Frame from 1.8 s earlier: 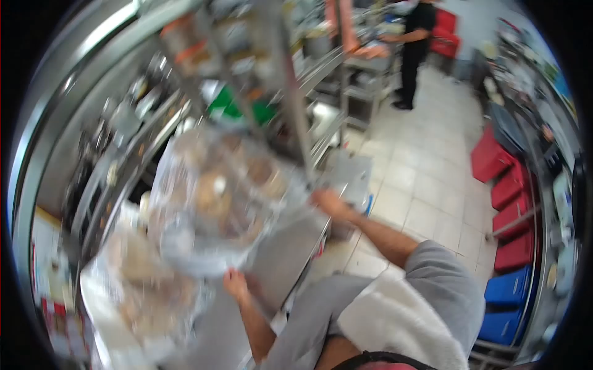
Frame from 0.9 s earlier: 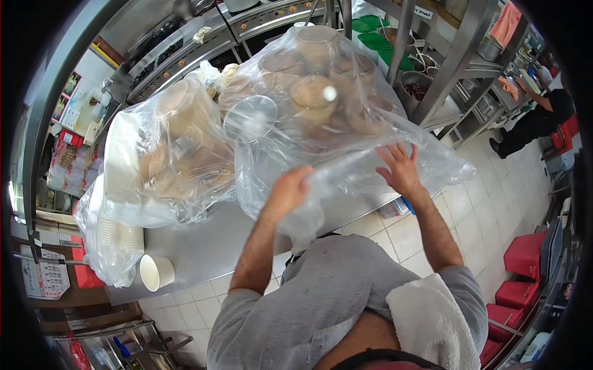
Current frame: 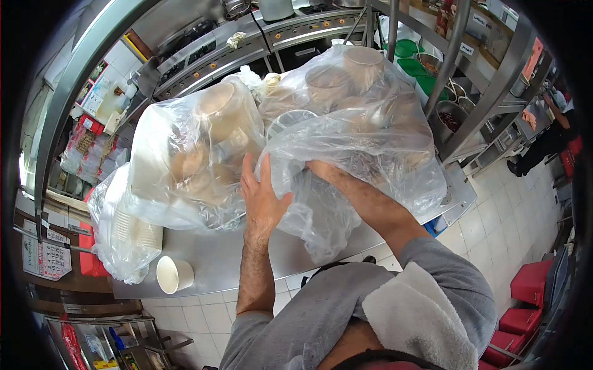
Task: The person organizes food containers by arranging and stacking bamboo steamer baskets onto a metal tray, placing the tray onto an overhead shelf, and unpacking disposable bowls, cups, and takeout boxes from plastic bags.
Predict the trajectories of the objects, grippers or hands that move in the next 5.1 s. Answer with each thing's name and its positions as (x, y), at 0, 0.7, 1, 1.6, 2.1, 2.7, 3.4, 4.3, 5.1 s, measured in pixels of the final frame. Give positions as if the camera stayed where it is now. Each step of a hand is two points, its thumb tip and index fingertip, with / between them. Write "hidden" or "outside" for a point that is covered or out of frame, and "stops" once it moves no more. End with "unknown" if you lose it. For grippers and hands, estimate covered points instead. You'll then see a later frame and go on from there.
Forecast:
large clear plastic bag: (347, 143) (354, 146) (367, 159) (326, 169) (375, 131) (358, 130) (347, 147) (341, 89) (341, 129)
steel bowl of eggs: (292, 132) (337, 238) (240, 261) (225, 249) stops
small bamboo steamer with an egg on top: (358, 118) (358, 118) (358, 118) (356, 125) (353, 131) (375, 207) (298, 236) stops
left hand: (286, 195)/(265, 155) (301, 218)/(293, 192) (342, 238)/(333, 216) (259, 188)/(258, 153) (306, 154)/(313, 105) (286, 134)/(293, 95) (240, 126)/(270, 77) (280, 161)/(290, 137) (327, 208)/(321, 199)
right hand: (299, 155)/(301, 140) (380, 269)/(384, 242) (275, 282)/(270, 262) (347, 206)/(340, 194) (359, 141)/(357, 132) (404, 234)/(400, 232) (347, 259)/(337, 260) (322, 136)/(322, 137) (327, 136)/(326, 134)

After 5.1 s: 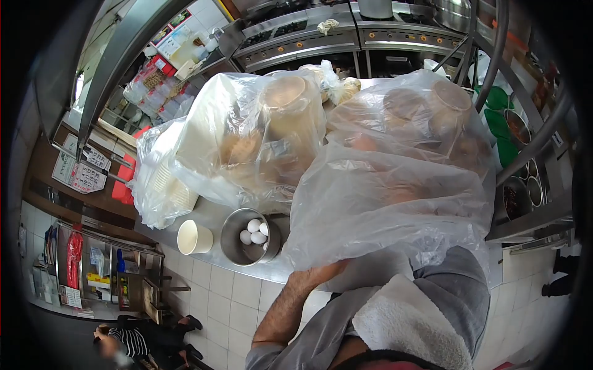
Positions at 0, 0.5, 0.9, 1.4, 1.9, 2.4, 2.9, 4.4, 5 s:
large clear plastic bag: (398, 176) (396, 174) (394, 175) (398, 186) (405, 180) (416, 186) stops
wide bamboo steamer basket with paper liner: hidden hidden (385, 181) (371, 223) (399, 298) (385, 324) (347, 297) (337, 255) (337, 255)
small slatted bamboo steamer: hidden hidden hidden hidden (402, 296) (386, 324) (343, 294) (333, 250) (333, 250)
left hand: (350, 250)/(348, 239) (341, 241)/(340, 227) (331, 222)/(327, 205) (331, 193)/(328, 174) (385, 184)/(374, 155) (304, 285)/(293, 270) (291, 279)/(284, 268) (374, 325)/(373, 313) (406, 307)/(406, 293)
right hand: (387, 164)/(386, 161) (392, 164)/(392, 160) (394, 175)/(393, 169) (390, 247)/(390, 238) (389, 334)/(391, 329) (381, 357)/(383, 356) (348, 328)/(349, 324) (404, 355)/(409, 353) (420, 332)/(426, 329)

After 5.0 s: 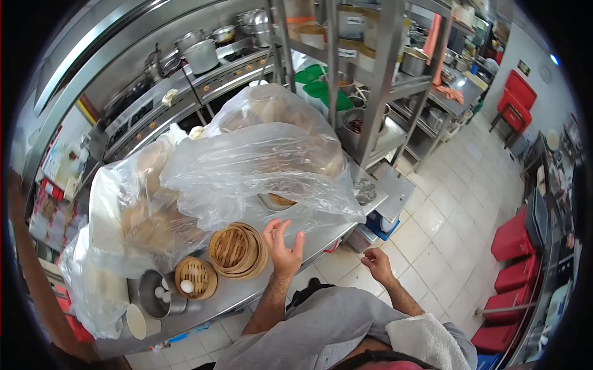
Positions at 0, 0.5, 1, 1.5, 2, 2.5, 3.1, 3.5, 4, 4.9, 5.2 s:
left hand: (301, 234)/(287, 222) (306, 215)/(293, 203) (405, 219)/(398, 208) (432, 170)/(428, 159) (465, 137)/(460, 129) (432, 102)/(427, 96) (408, 73)/(403, 69) (378, 56)/(374, 52) (342, 50)/(337, 47) (275, 58)/(271, 60) (246, 65)/(243, 67)
right hand: (362, 260)/(365, 255) (363, 240)/(364, 239) (423, 233)/(424, 231) (451, 210)/(452, 208) (479, 188)/(479, 189) (463, 136)/(462, 138) (430, 69)/(427, 71) (403, 56)/(400, 59) (379, 45)/(377, 47) (299, 34)/(299, 37) (270, 46)/(270, 48)

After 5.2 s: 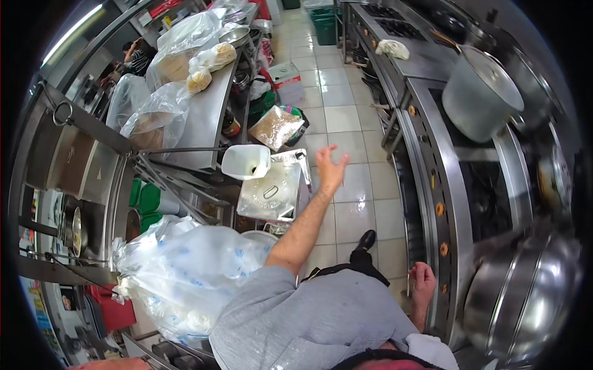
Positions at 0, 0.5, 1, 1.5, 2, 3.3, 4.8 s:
small plastic bags of yellow food: (209, 65) (209, 65) (216, 59) (221, 55) (332, 60) outside outside
left hand: (346, 157)/(334, 147) (235, 68)/(211, 71) (215, 51)/(200, 58) (208, 48)/(205, 50) (318, 36)/(318, 29) outside outside
right hand: (421, 265)/(416, 265) (386, 111)/(385, 111) (363, 76)/(365, 80) (359, 77)/(361, 81) (363, 78)/(379, 54) outside outside

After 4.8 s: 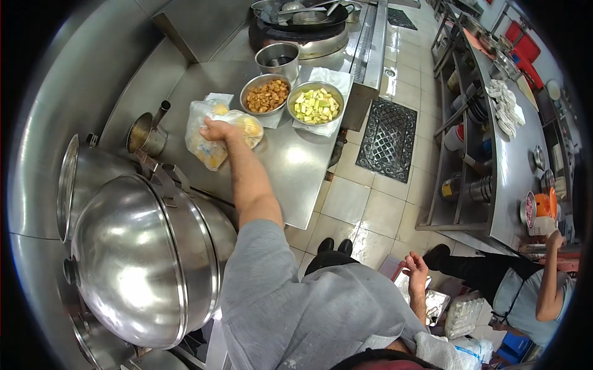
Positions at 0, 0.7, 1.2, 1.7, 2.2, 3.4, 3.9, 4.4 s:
small plastic bags of yellow food: (221, 132) (322, 156) hidden hidden hidden hidden hidden hidden
left hand: (205, 117)/(204, 120) (402, 147)/(384, 123) (505, 226)/(510, 221) (517, 249)/(518, 249) (531, 283)/(532, 281) (546, 321)/(545, 319) unknown
right hand: (409, 257)/(410, 253) (422, 256)/(424, 252) (484, 279)/(483, 281) (476, 290)/(472, 301) (507, 292)/(505, 299) (516, 334)/(513, 337) (495, 364)/(490, 367) unknown

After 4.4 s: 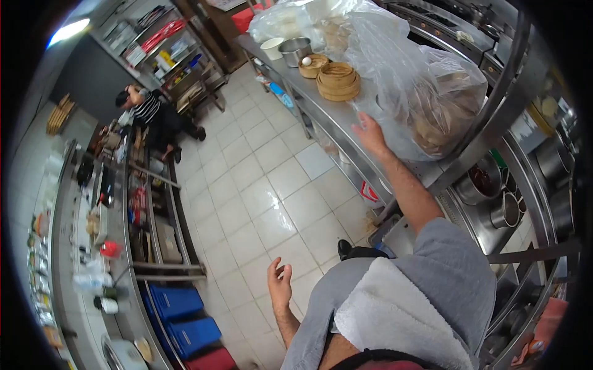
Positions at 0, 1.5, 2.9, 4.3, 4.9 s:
large clear plastic bag: (422, 92) (422, 92) (402, 64) (403, 89) (403, 89)
wide bamboo steamer basket with paper liner: (339, 85) (329, 84) (327, 90) stops
small slatted bamboo steamer: (338, 74) (331, 80) (327, 93) (327, 93) (326, 71)
metal tray of bamboo steamers: hidden (406, 113) (400, 107) (407, 140) (407, 136)
left hand: (288, 266)/(278, 259) (316, 91)/(324, 76) (402, 58)/(422, 55) (303, 69)/(307, 55) (306, 62)/(304, 55)
right hand: (353, 126)/(360, 112) (398, 124)/(401, 130) (402, 136)/(406, 139) (416, 193)/(425, 192) (409, 182)/(412, 185)

